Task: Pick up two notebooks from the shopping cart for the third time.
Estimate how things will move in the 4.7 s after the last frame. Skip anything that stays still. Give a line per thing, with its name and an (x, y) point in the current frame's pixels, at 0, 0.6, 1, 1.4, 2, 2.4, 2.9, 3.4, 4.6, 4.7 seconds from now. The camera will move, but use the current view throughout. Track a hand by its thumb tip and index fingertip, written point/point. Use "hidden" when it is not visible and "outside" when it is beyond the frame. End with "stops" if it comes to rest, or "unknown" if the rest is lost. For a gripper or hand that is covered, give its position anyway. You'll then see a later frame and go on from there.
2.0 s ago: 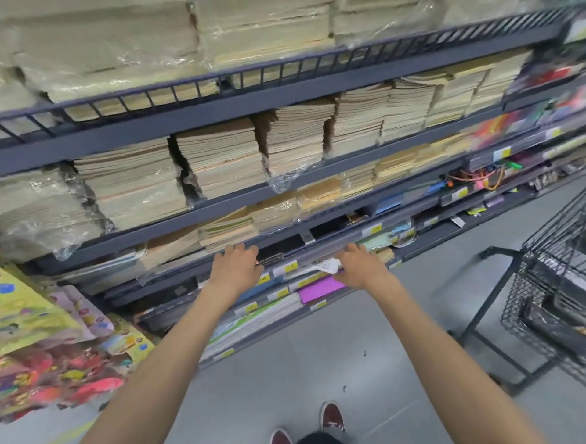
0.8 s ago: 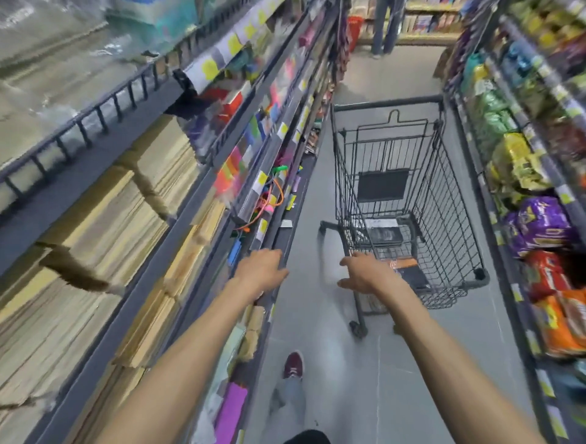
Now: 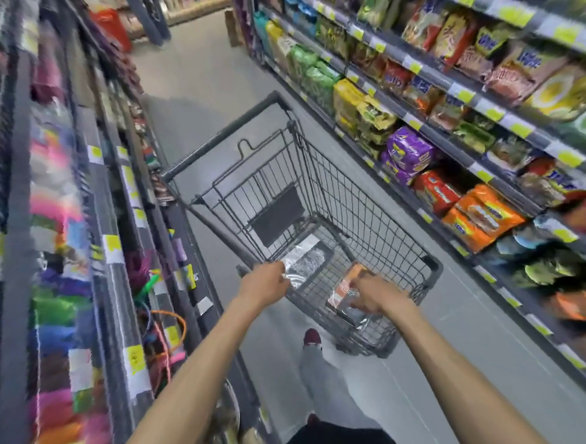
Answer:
black notebook with white band: (303, 260) (303, 260) (303, 260) (303, 260) (304, 260) (305, 257) (319, 248) (320, 244) (316, 166) (318, 162)
black notebook with orange band: (353, 295) (353, 295) (353, 295) (353, 295) (358, 292) (358, 291) (356, 285) (359, 274) (370, 192) (375, 191)
left hand: (286, 280)/(279, 280) (288, 245)/(281, 243) (279, 251)/(277, 251) (282, 264)/(277, 258) (287, 272)/(275, 264) (287, 269)/(277, 265) (292, 257)/(291, 250) (303, 247)/(302, 242) (276, 176)/(284, 166) (272, 175)/(282, 164)
right hand: (346, 306)/(350, 288) (362, 283)/(367, 274) (356, 299)/(365, 305) (350, 310)/(364, 314) (347, 307)/(370, 320) (349, 306)/(366, 318) (349, 309)/(360, 312) (361, 293)/(371, 285) (365, 226)/(383, 222) (367, 229)/(385, 224)

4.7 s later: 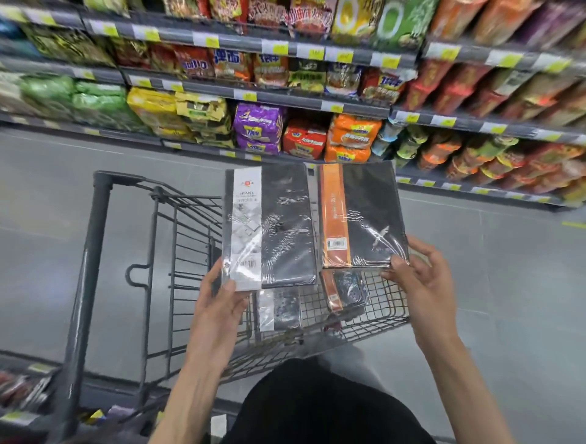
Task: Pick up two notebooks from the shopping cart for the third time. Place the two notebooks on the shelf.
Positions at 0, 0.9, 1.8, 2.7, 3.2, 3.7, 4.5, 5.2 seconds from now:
black notebook with white band: (270, 226) (518, 222) outside outside outside outside outside outside
black notebook with orange band: (363, 215) outside outside outside outside outside outside outside
left hand: (238, 287)/(231, 262) (479, 283)/(467, 247) outside outside outside outside outside outside
right hand: (394, 258)/(404, 240) outside outside outside outside outside outside outside

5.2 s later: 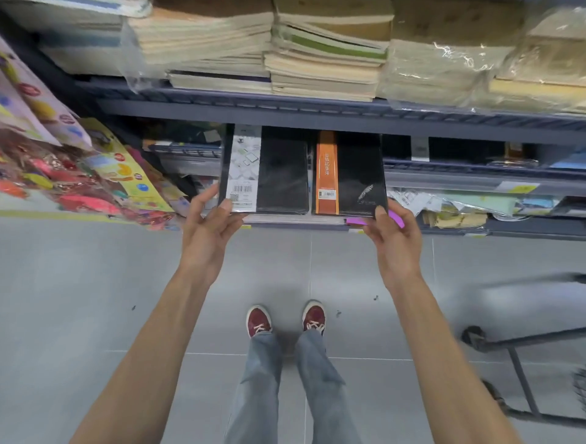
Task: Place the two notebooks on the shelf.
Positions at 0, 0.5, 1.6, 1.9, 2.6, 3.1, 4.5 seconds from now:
black notebook with white band: (266, 168) (270, 160) (271, 167) (270, 161) (271, 154) (272, 151) (273, 143)
black notebook with orange band: (349, 173) (347, 169) (337, 167) (338, 162) (341, 153) (342, 148) (346, 146)
left hand: (229, 202)/(221, 185) (239, 193)/(225, 178) (243, 165)/(229, 168) (245, 161)/(232, 164) (246, 155)/(230, 155) (246, 152)/(230, 151) (231, 153)/(228, 157)
right hand: (377, 211)/(382, 203) (367, 209)/(383, 202) (362, 173)/(372, 177) (361, 168)/(371, 170) (364, 162)/(376, 159) (366, 157)/(378, 152) (365, 166)/(384, 154)

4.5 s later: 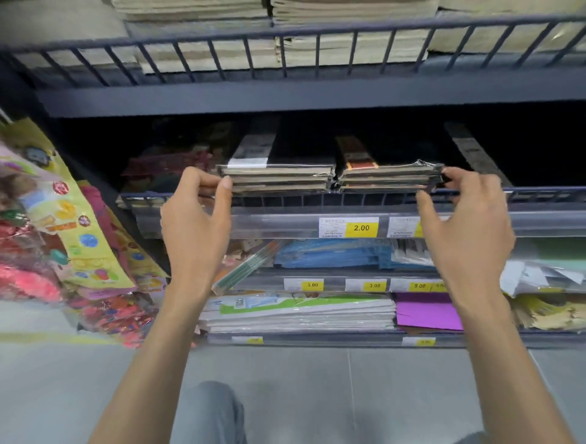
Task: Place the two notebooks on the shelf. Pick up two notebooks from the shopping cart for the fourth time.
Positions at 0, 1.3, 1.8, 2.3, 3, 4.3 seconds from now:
left hand: (222, 176)/(220, 188) outside unknown

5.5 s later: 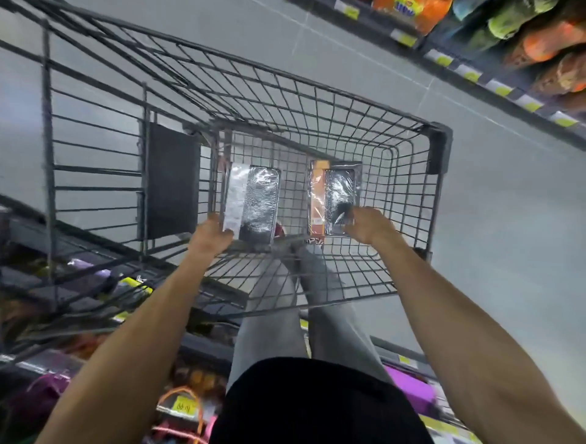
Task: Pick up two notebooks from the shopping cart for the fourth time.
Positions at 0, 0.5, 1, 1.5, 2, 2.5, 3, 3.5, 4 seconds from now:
black notebook with white band: (251, 204) (251, 204) (253, 200) (254, 200) (256, 199) (259, 208) (243, 167) outside hidden
black notebook with orange band: (333, 199) (333, 199) (334, 198) (332, 200) (330, 200) (335, 212) (369, 167) (523, 15) outside
left hand: (228, 232)/(220, 222) (235, 237)/(219, 220) (244, 233)/(216, 221) (234, 237)/(224, 234) (237, 242)/(228, 233) (236, 228)/(229, 223) (201, 233)/(201, 219) (42, 259)/(84, 184) unknown
right hand: (336, 231)/(344, 224) (340, 228)/(357, 216) (333, 226)/(357, 222) (324, 226)/(350, 227) (333, 226)/(342, 234) (348, 220)/(351, 221) (405, 212)/(417, 195) outside/(565, 144) outside

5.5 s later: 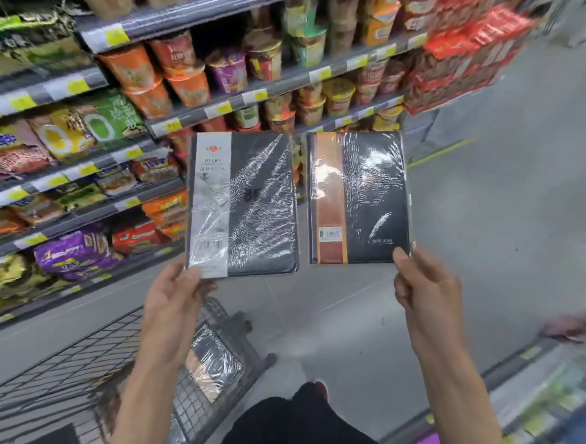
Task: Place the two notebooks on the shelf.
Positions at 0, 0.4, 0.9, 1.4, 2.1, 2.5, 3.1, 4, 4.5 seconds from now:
black notebook with white band: (243, 203) (314, 141) (406, 72) (540, 79) outside outside outside outside outside
black notebook with orange band: (358, 198) (412, 142) (493, 96) outside outside outside outside outside outside
left hand: (199, 274)/(203, 254) (274, 184)/(278, 174) (368, 88)/(365, 90) (488, 79)/(493, 80) outside outside outside outside outside
right hand: (393, 251)/(407, 253) (437, 185)/(440, 180) (503, 132)/(508, 127) outside outside outside outside outside outside

